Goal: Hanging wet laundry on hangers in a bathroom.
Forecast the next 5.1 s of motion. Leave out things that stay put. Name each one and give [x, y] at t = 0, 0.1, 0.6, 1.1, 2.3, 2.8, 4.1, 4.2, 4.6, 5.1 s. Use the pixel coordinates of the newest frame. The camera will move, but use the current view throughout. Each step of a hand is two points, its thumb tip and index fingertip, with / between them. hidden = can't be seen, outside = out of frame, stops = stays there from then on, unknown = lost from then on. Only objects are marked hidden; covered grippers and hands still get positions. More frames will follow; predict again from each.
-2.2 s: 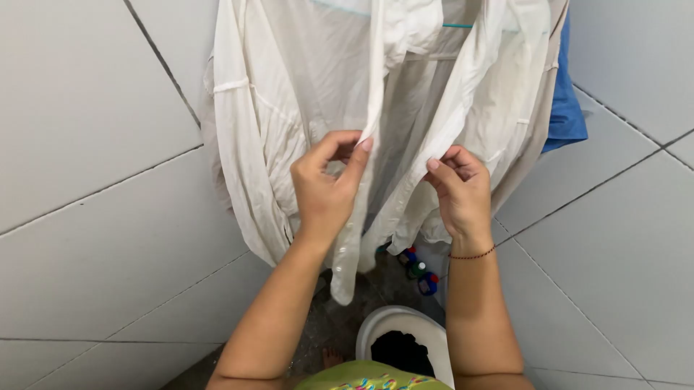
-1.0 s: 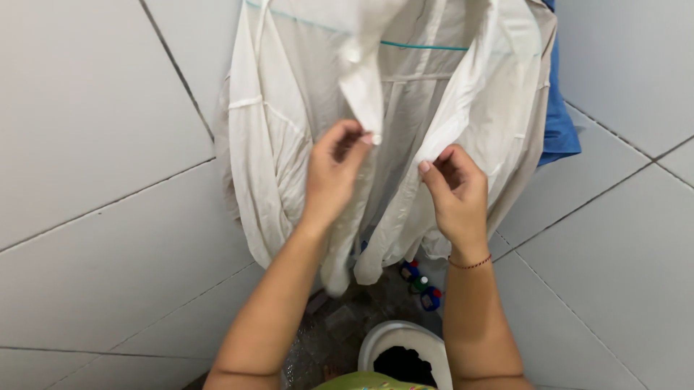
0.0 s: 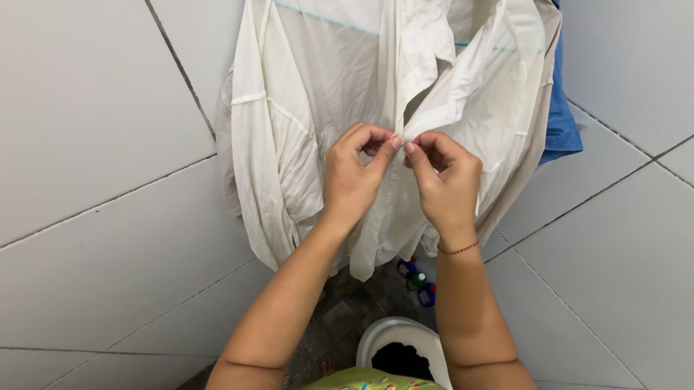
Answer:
white button-up shirt: [385, 114] [385, 114] [385, 114] [383, 113] [382, 115] [381, 120] [378, 116] [361, 129] [376, 149] [287, 271]
left hand: [399, 140]/[393, 139] [399, 140]/[391, 139] [395, 137]/[395, 136] [404, 137]/[402, 141] [406, 142]/[402, 141] [439, 71]/[451, 27] [163, 221]/[178, 233] [102, 210]/[120, 224] [193, 259]/[188, 251] [192, 283]/[189, 277]
right hand: [409, 145]/[412, 146] [410, 147]/[410, 148] [401, 143]/[411, 140] [409, 141]/[420, 138] [423, 142]/[417, 134] [476, 96]/[493, 91] [367, 238]/[359, 232] [367, 251]/[359, 246] [364, 326]/[358, 320] outside

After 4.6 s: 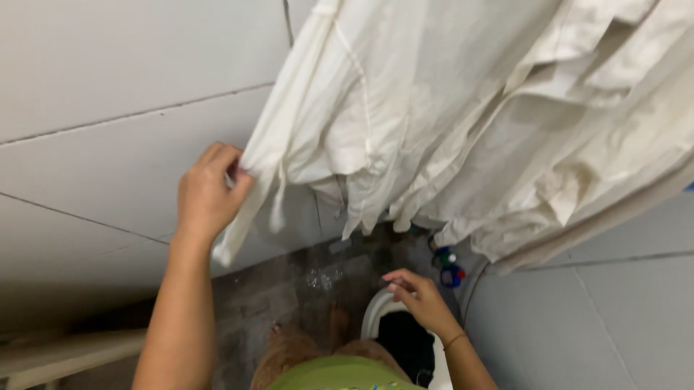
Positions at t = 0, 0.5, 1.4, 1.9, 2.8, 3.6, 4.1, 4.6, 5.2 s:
white button-up shirt: [455, 108] [386, 197] stops
navy high-neck top: [407, 344] [407, 344] [428, 345] [429, 335] [415, 381] [419, 384] [342, 366] outside outside
metal wire hanger: hidden hidden outside outside outside outside [392, 341] [331, 361] outside
left hand: [248, 177]/[245, 168] [242, 199]/[240, 192] outside outside outside outside [294, 382]/[303, 366] outside outside
right hand: [392, 287]/[386, 279] [372, 371]/[373, 358] [413, 357]/[422, 358] [428, 373]/[427, 361] outside outside [393, 351]/[380, 343] [290, 346]/[286, 348] outside

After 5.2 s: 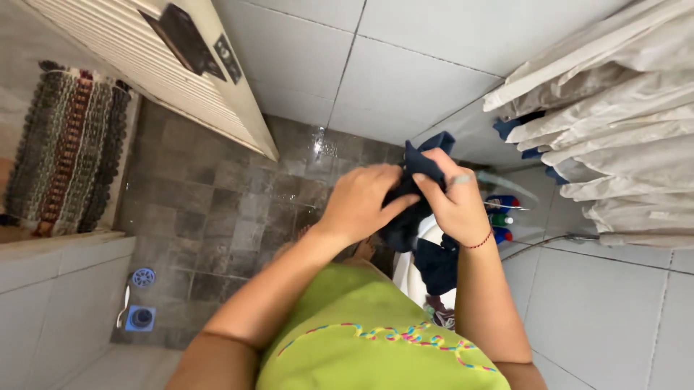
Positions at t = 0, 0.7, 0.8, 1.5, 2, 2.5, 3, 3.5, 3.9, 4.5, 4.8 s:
navy high-neck top: [412, 195] [317, 139] [325, 142] [389, 167] [414, 185] [357, 173] [404, 137] [451, 138] [423, 123] [414, 152] [437, 174]
metal wire hanger: [488, 184] [474, 278] [465, 265] [545, 229] [461, 196] [448, 137] [481, 200] [514, 138] [519, 108] [509, 116] [505, 117]
left hand: [410, 203]/[393, 186] [309, 135]/[317, 117] [307, 128]/[318, 118] [383, 152]/[412, 141] [404, 162]/[426, 164] [362, 116]/[370, 137] [365, 74]/[395, 74] [431, 56]/[475, 86] [377, 1]/[435, 15] [380, 30]/[394, 26] [434, 115]/[411, 62]
right hand: [419, 177]/[416, 165] [457, 213]/[449, 215] [506, 224]/[484, 231] [596, 220]/[534, 240] [543, 231]/[504, 269] [523, 201]/[481, 155] [611, 226]/[568, 252] [546, 201]/[507, 205] [547, 177]/[516, 180] [559, 182]/[532, 195] [565, 184]/[537, 198]

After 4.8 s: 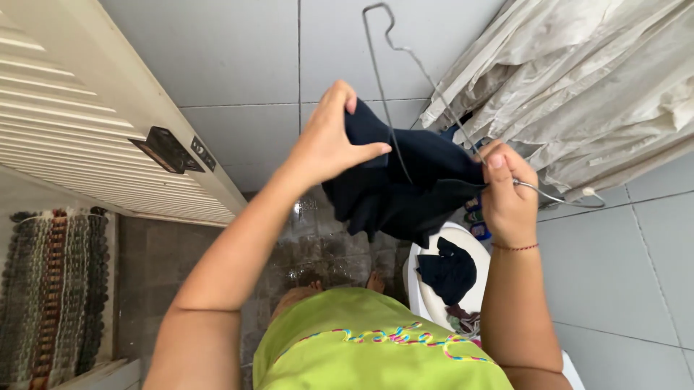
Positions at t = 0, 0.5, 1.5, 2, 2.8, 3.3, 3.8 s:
navy high-neck top: [401, 182] [386, 162] [400, 190] [405, 151] [379, 180] [397, 184] [464, 170]
metal wire hanger: [434, 125] [439, 129] [449, 131] [434, 96] [400, 149] [444, 135] [588, 122]
left hand: [382, 140]/[351, 109] [322, 64]/[315, 69] [368, 167]/[365, 145] [317, 99]/[291, 104] [310, 97]/[304, 93] [300, 120]/[298, 111] [418, 117]/[397, 110]
right hand: [493, 156]/[481, 173] [499, 160]/[502, 179] [426, 132]/[439, 141] [551, 108]/[577, 117] [429, 108]/[437, 119] [472, 112]/[481, 128] outside

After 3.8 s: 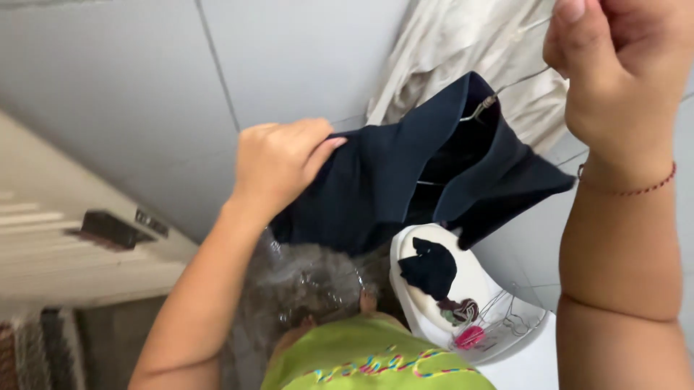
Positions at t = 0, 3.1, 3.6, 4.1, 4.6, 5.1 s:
navy high-neck top: [407, 173] [429, 126] stops
right hand: [576, 0]/[566, 47] [460, 160]/[461, 152] [424, 262]/[423, 256] [415, 296]/[413, 297] [436, 263]/[460, 270] [434, 286]/[435, 286]

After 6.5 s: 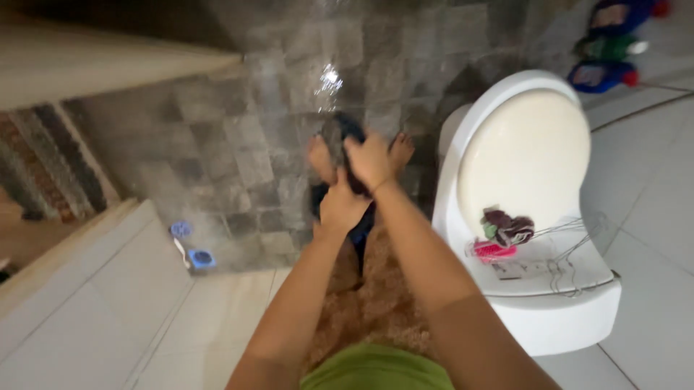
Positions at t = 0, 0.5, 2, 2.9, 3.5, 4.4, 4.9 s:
dark navy garment: [349, 179] [344, 179] [414, 235] [378, 185] [354, 135] [406, 156] [353, 106]
left hand: [371, 195]/[350, 187] [326, 185]/[353, 185] [388, 250]/[392, 247] [400, 218]/[383, 185] [357, 161]/[366, 158] [357, 245]/[365, 217] [374, 141]/[374, 133]
right hand: [347, 140]/[358, 130] [424, 165]/[354, 82] [512, 209]/[407, 115] [379, 160]/[396, 145] [391, 96]/[412, 55] [374, 198]/[380, 157] [362, 225]/[347, 183]

